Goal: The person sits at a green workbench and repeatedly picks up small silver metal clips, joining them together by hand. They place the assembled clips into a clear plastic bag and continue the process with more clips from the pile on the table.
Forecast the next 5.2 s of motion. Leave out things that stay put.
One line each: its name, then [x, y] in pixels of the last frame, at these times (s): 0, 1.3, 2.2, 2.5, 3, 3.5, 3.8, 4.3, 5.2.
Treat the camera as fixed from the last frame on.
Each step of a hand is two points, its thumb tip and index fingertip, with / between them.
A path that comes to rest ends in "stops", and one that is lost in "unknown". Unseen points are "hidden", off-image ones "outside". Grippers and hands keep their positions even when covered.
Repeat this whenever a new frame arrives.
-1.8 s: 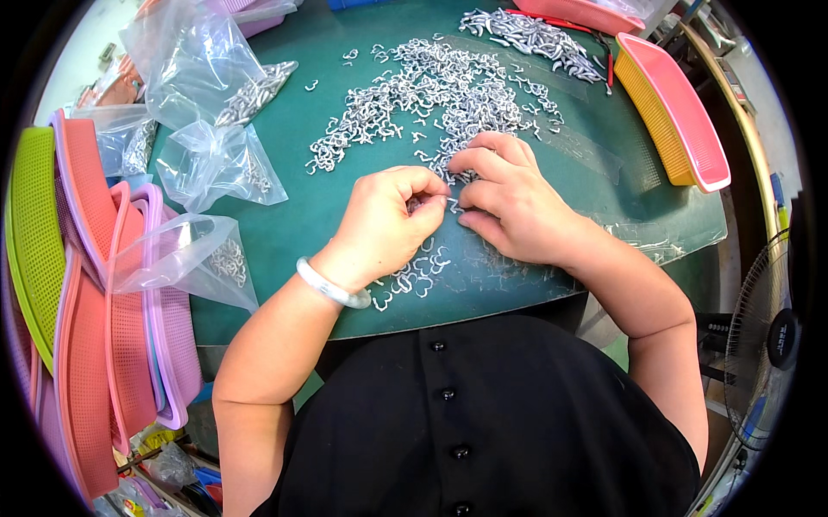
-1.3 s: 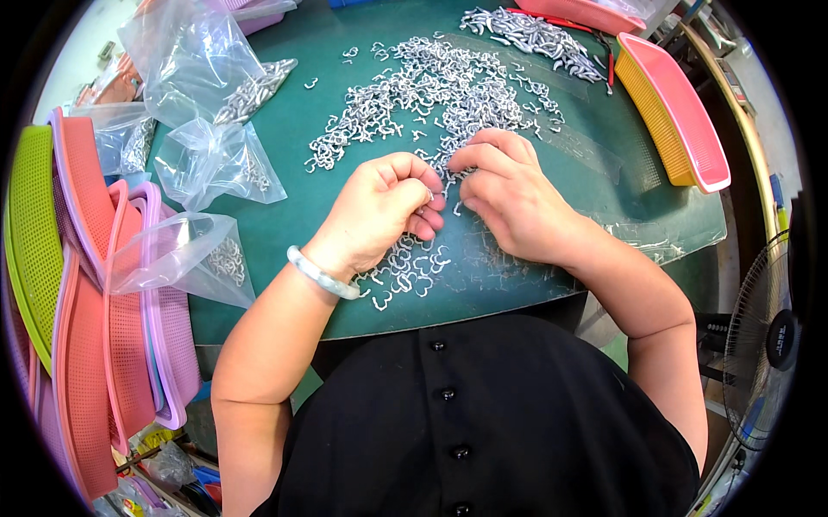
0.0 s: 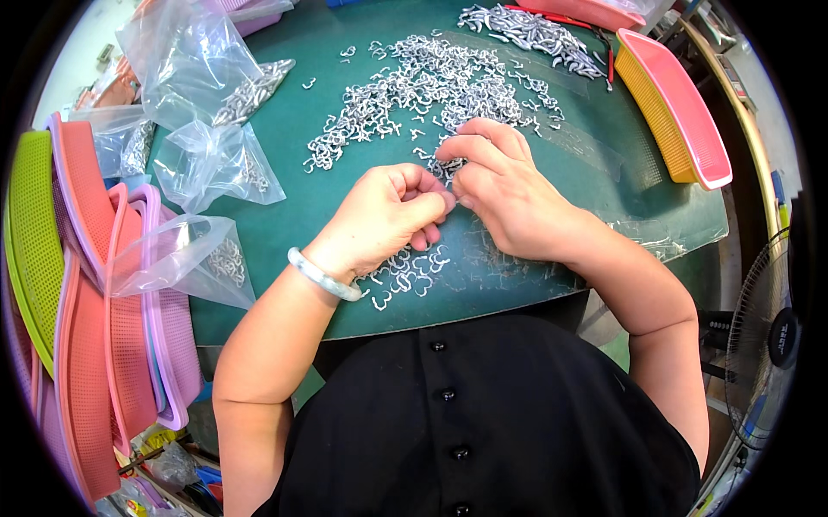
bunch of small silver clips: [414, 196] [412, 202] [418, 220] [419, 212] [422, 214] [411, 189] [399, 188] [403, 200] [415, 220]
left hand: [444, 196]/[447, 200] [416, 185]/[430, 178] [439, 192]/[445, 202] [419, 195]/[439, 196] [438, 187]/[447, 194] [406, 157]/[420, 171] [407, 162]/[419, 165] [421, 173]/[432, 172] [444, 187]/[448, 195]
right hand: [470, 198]/[465, 190] [468, 221]/[465, 212] [483, 200]/[469, 195] [479, 201]/[473, 198] [467, 195]/[468, 190] [487, 189]/[466, 184] [474, 196]/[469, 191] stops

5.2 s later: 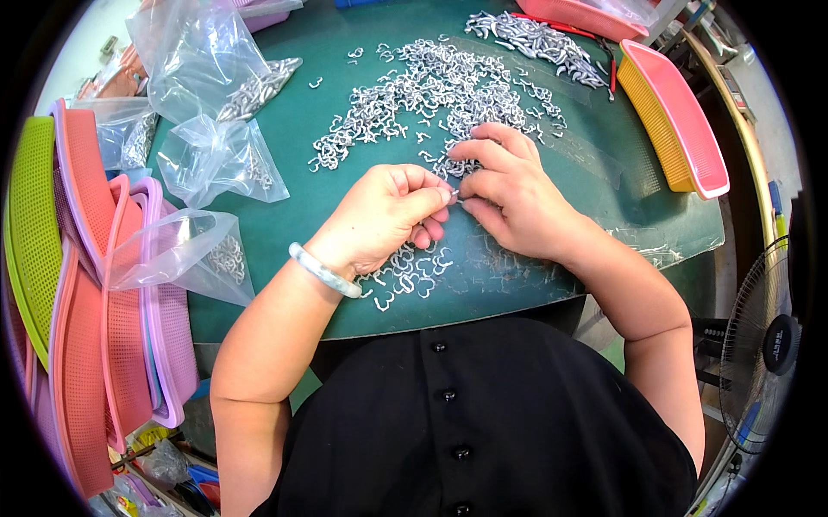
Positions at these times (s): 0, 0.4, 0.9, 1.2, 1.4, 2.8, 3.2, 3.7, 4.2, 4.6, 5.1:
bunch of small silver clips: [419, 222] [418, 219] [422, 211] [428, 218] [426, 215] [428, 225] [427, 220] [428, 209] [429, 217] [441, 225] [446, 218]
right hand: [474, 200]/[471, 192] [469, 203]/[469, 197] [470, 191]/[471, 186] [470, 196]/[470, 188] [472, 191]/[463, 180] [468, 195]/[468, 189] [493, 206]/[491, 206] [487, 218]/[487, 211] [479, 199]/[482, 196] [474, 199]/[475, 195] [474, 192]/[475, 190]

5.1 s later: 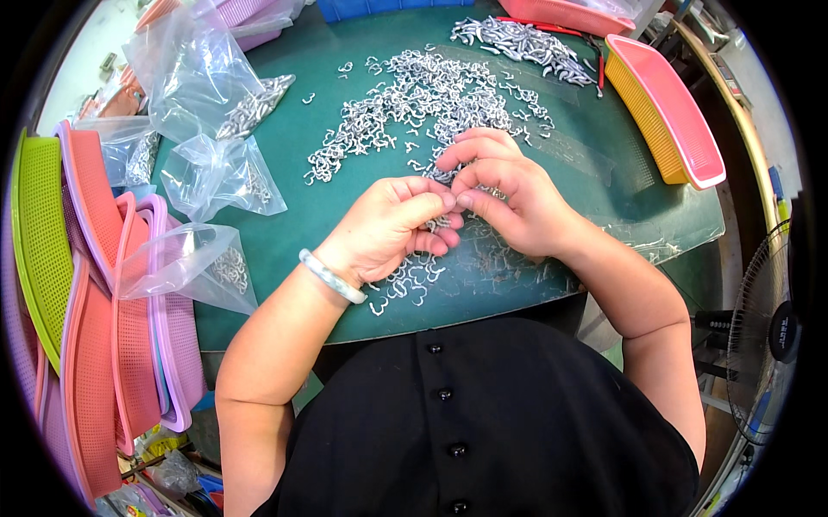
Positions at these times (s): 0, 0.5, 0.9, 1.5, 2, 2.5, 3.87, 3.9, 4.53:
bunch of small silver clips: [436, 224] [432, 221] [430, 226] [432, 219] [426, 213] [432, 232] [421, 214] [421, 213] [422, 225]
left hand: [447, 195]/[456, 201] [444, 191]/[452, 197] [447, 199]/[453, 200] [438, 198]/[454, 192] [428, 190]/[443, 191] [448, 200]/[456, 206] [422, 183]/[439, 194] [422, 182]/[438, 194] [433, 192]/[450, 203]
right hand: [462, 198]/[462, 195] [470, 194]/[463, 187] [468, 200]/[467, 194] [467, 200]/[462, 192] [484, 213]/[482, 209] [474, 217]/[470, 208] [500, 225]/[488, 217] [499, 225]/[488, 216] [481, 216]/[479, 208]

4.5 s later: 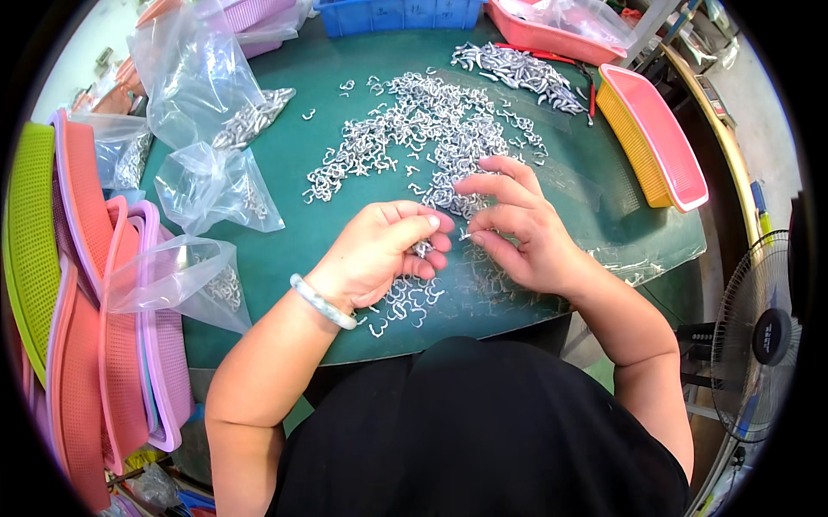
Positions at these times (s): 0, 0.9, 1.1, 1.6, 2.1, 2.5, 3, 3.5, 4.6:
small silver clip: hidden hidden hidden [457, 243] [457, 246] [453, 235] [453, 223] [454, 225] hidden
left hand: [434, 216]/[449, 227] [438, 221]/[444, 229] [425, 220]/[439, 224] [418, 218]/[436, 219] [424, 219]/[438, 221] [432, 220]/[443, 228] [445, 226]/[453, 230] [448, 227]/[453, 228] [429, 220]/[440, 222]
right hand: [478, 240]/[477, 233] [480, 243]/[472, 234] [480, 243]/[472, 233] [475, 243]/[468, 233] [468, 245]/[471, 241] [467, 244]/[465, 238] [462, 230]/[465, 213] [470, 234]/[471, 216] [480, 235]/[479, 231]

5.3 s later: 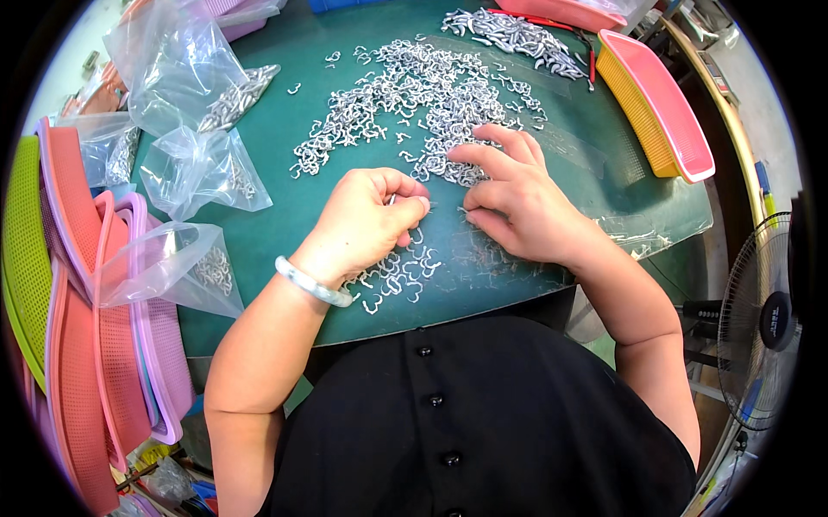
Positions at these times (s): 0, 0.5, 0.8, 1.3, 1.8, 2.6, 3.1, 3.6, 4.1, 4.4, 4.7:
bunch of small silver clips: [392, 202] [399, 210] [403, 215] [410, 225] [415, 214] [422, 238] [413, 231] [393, 223] [393, 214] [394, 217] [398, 220]
small silver clip: hidden hidden hidden [464, 216] [464, 214] [456, 211] [553, 179] [579, 182] stops
left hand: [428, 203]/[430, 200] [445, 196]/[452, 210] [440, 194]/[445, 207] [433, 194]/[435, 200] [419, 202]/[435, 195] [446, 209]/[454, 217] [429, 203]/[446, 209] [408, 194]/[427, 196] [409, 180]/[429, 187] [412, 181]/[430, 189] [416, 185]/[434, 193]
right hand: [480, 214]/[479, 207] [471, 203]/[466, 198] [493, 202]/[477, 198] [496, 209]/[483, 206] [478, 224]/[481, 216] [469, 208]/[468, 204] [562, 181]/[562, 177] [603, 183]/[590, 173] [512, 196]/[487, 177] [504, 195]/[494, 187] [490, 214]/[488, 208]

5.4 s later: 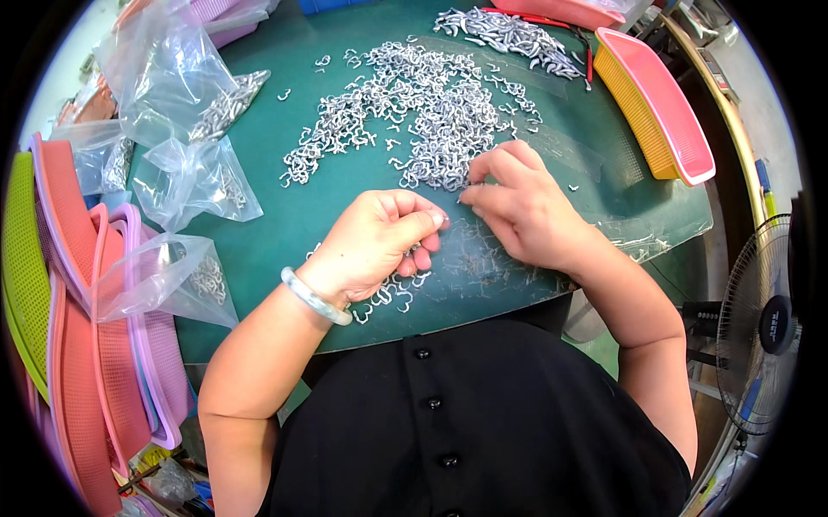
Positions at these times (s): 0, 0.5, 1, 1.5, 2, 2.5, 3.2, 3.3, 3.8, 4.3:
bunch of small silver clips: [413, 248] [410, 242] [419, 243] [417, 244] [414, 243] [412, 244] [408, 230] [407, 231] [422, 242] [417, 238]
small silver clip: hidden [475, 206] [453, 213] [452, 216] [449, 215] [446, 213] hidden hidden hidden hidden
small silver clip: hidden hidden hidden hidden hidden [462, 204] [462, 204] [459, 206] [451, 212] [442, 210]
left hand: [441, 212]/[446, 224] [432, 211]/[437, 218] [440, 210]/[449, 219] [441, 210]/[448, 221] [441, 209]/[444, 221] [438, 211]/[439, 217] [421, 205]/[427, 198] [425, 203]/[432, 198] [444, 205]/[453, 214] [436, 203]/[444, 213]
right hand: [482, 211]/[471, 200] [487, 210]/[484, 204] [463, 224]/[447, 187] [467, 223]/[447, 181] [489, 207]/[471, 198] [491, 208]/[482, 204] [473, 205]/[478, 204] [473, 207]/[475, 206] [470, 213]/[461, 205] [491, 204]/[478, 200]

